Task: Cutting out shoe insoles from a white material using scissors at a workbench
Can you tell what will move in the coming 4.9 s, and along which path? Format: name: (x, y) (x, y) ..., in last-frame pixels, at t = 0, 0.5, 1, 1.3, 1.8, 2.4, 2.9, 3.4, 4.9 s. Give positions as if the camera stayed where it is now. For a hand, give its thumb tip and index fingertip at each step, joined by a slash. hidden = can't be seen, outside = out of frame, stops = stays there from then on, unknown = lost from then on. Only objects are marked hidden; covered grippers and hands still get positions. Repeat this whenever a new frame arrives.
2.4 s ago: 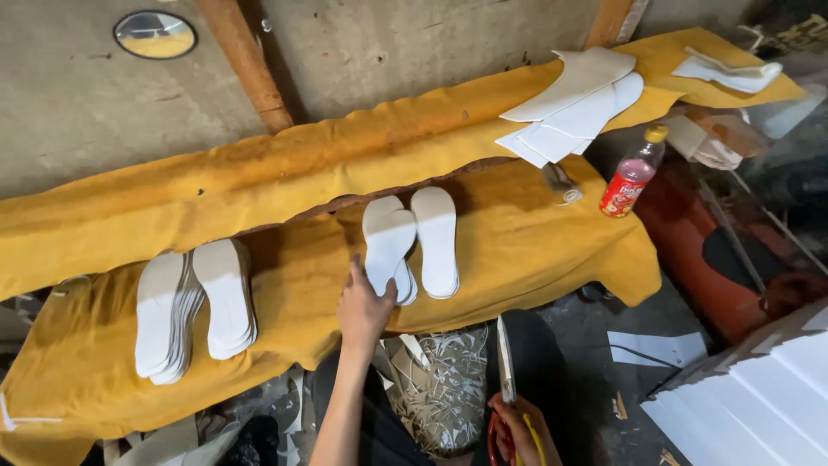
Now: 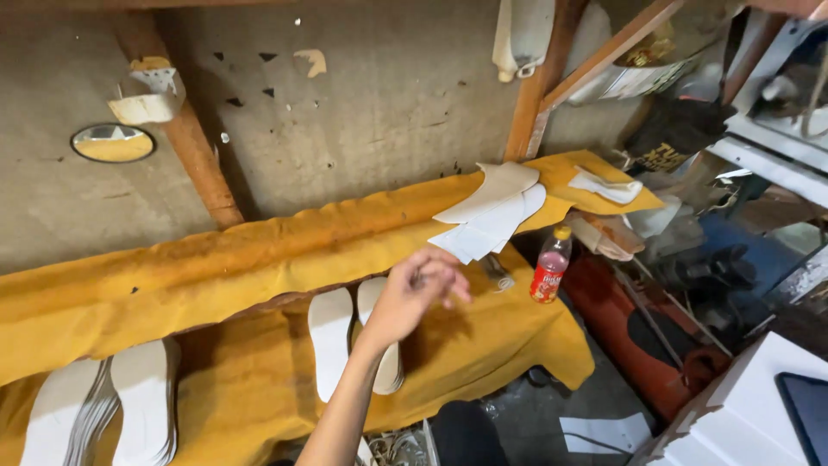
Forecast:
white sheet with traced insole outline: (490, 194) (479, 177) (391, 359) outside outside outside outside outside outside
left hand: (451, 275)/(458, 265) (472, 207)/(442, 175) (384, 443)/(364, 435) outside outside outside outside outside outside

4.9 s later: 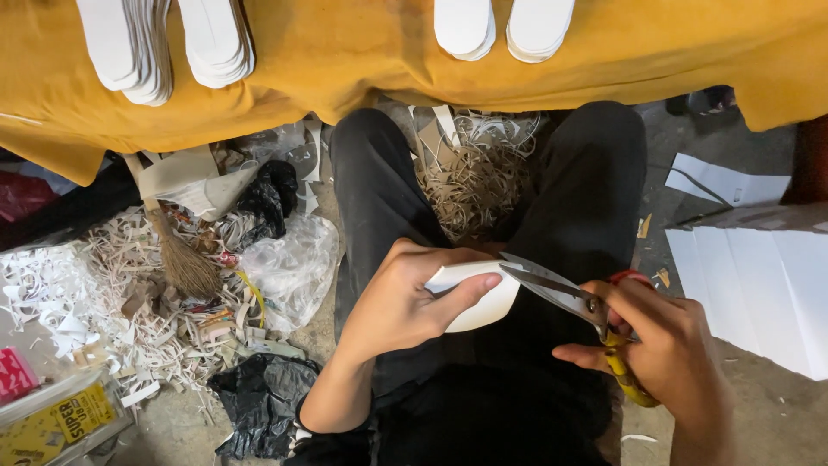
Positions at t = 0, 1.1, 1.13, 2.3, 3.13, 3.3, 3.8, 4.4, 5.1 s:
scissors with red and yellow handles: (594, 311) (593, 312) (593, 312) (544, 311) (553, 331) (549, 334) (547, 329) (556, 325) (562, 326)
white sheet with traced insole outline: (479, 295) (483, 295) (481, 298) (423, 247) (396, 264) (389, 269) (389, 268) (391, 249) (390, 226)
left hand: (497, 282)/(499, 269) (510, 282)/(517, 279) (510, 281)/(521, 277) (482, 262)/(484, 232) (505, 264)/(498, 281) (501, 269)/(499, 285) (495, 287)/(494, 263) (481, 275)/(464, 264) (487, 268)/(482, 264)
right hand: (557, 357)/(589, 294) (561, 343)/(594, 301) (562, 343)/(595, 301) (504, 309)/(528, 293) (512, 336)/(532, 307) (513, 338)/(529, 310) (507, 338)/(527, 309) (513, 335)/(542, 311) (520, 338)/(544, 302)

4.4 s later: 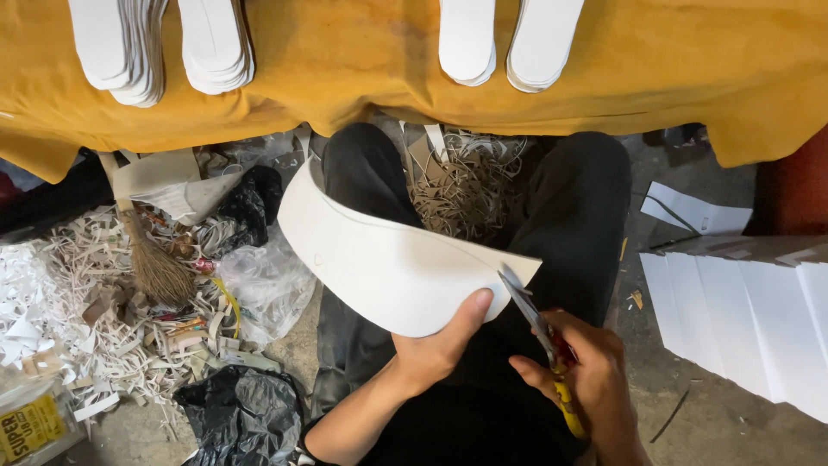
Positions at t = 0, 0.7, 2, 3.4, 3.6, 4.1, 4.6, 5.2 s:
white sheet with traced insole outline: (391, 268) (393, 246) (411, 228) (410, 199) (414, 202) (435, 204) (434, 208) (445, 221)
left hand: (480, 298)/(463, 286) (490, 293)/(484, 289) (495, 302)/(490, 295) (467, 266)/(462, 282) (466, 265)/(463, 274) (475, 274)/(474, 275) (464, 265)/(448, 300) (470, 270)/(447, 306)

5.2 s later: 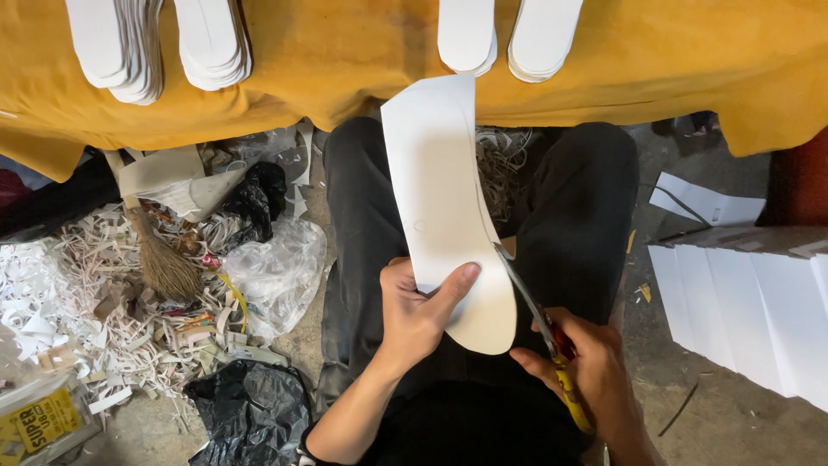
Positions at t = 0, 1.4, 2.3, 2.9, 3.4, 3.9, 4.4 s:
scissors with red and yellow handles: (552, 344) (544, 355) (553, 373) (549, 388) (551, 401) (537, 311) (542, 300)
white sheet with traced insole outline: (446, 217) (468, 236) (486, 247) (490, 262) (499, 269) (507, 279) (513, 283)
left hand: (472, 268)/(449, 304) (496, 289)/(483, 320) (499, 245)/(488, 279) (501, 256)/(480, 297) (511, 262)/(477, 308) (517, 270)/(477, 315) (523, 277)/(489, 320)
right hand: (512, 355)/(540, 335) (521, 345)/(523, 326) (540, 338)/(531, 361) (524, 351)/(520, 346) (533, 344)/(531, 345) (531, 336)/(531, 336) (537, 333)/(531, 338)

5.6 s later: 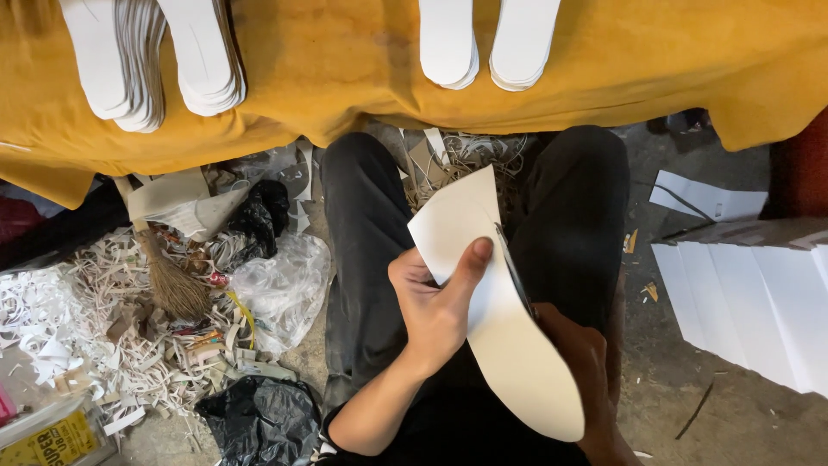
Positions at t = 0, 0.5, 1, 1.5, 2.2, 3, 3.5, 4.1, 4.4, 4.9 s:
scissors with red and yellow handles: (530, 311) (539, 323) (536, 322) (538, 338) (548, 334) (564, 334) (567, 328) (564, 323) (541, 321) (542, 341)
white sheet with traced insole outline: (493, 302) (481, 304) (486, 313) (468, 309) (466, 300) (454, 307) (447, 309) (440, 298) (406, 290) (394, 311)
left hand: (490, 247)/(475, 288) (480, 252)/(458, 286) (480, 260)/(445, 304) (474, 255)/(445, 292) (484, 262)/(441, 295) (485, 272)/(458, 299) (486, 273)/(444, 299) (372, 277)/(448, 285) (429, 291)/(445, 289) (484, 267)/(497, 306)
right hand: (539, 339)/(521, 332) (540, 328)/(522, 328) (533, 330)/(522, 332) (507, 335)/(523, 318) (510, 345)/(540, 325) (519, 354)/(555, 315) (527, 345)/(566, 322) (520, 339)/(555, 314) (498, 327)/(533, 319) (499, 341)/(530, 333)

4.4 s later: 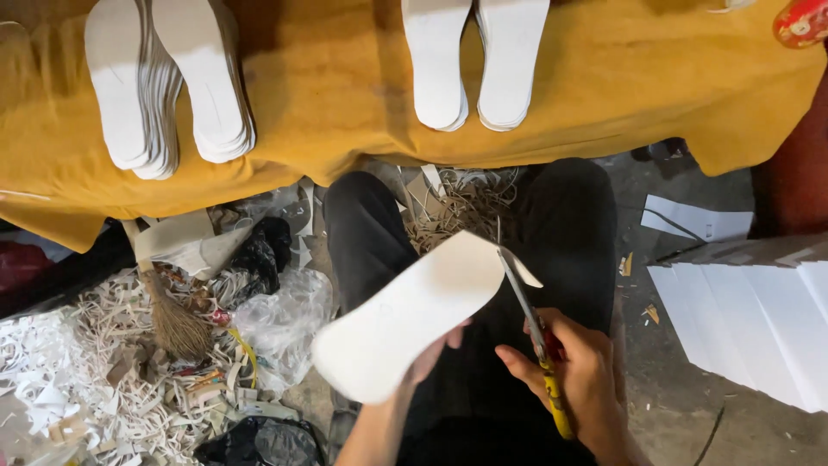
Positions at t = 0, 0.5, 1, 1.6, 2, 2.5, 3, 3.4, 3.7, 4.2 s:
scissors with red and yellow handles: (540, 343) (541, 362) (550, 361) (550, 360) (557, 359) (555, 358) (554, 358) (567, 360) (574, 355) (562, 348)
white sheet with traced insole outline: (409, 317) (400, 337) (403, 339) (394, 348) (401, 326) (393, 314) (386, 315) (382, 307) (392, 286) (392, 272)
left hand: (431, 317)/(446, 314) (481, 291)/(496, 328) (495, 301)/(496, 335) (492, 304)/(499, 338) (489, 299)/(499, 329) (484, 304)/(493, 330) (480, 303)/(487, 324) (481, 306)/(472, 326) (482, 310)/(473, 324) (472, 305)/(470, 287)
right hand: (498, 350)/(532, 341) (500, 364)/(530, 354) (506, 368)/(537, 350) (506, 372)/(539, 352) (512, 368)/(549, 348) (511, 371)/(544, 347) (513, 374)/(541, 340) (522, 373)/(558, 344) (534, 379)/(566, 343) (528, 379)/(552, 326)

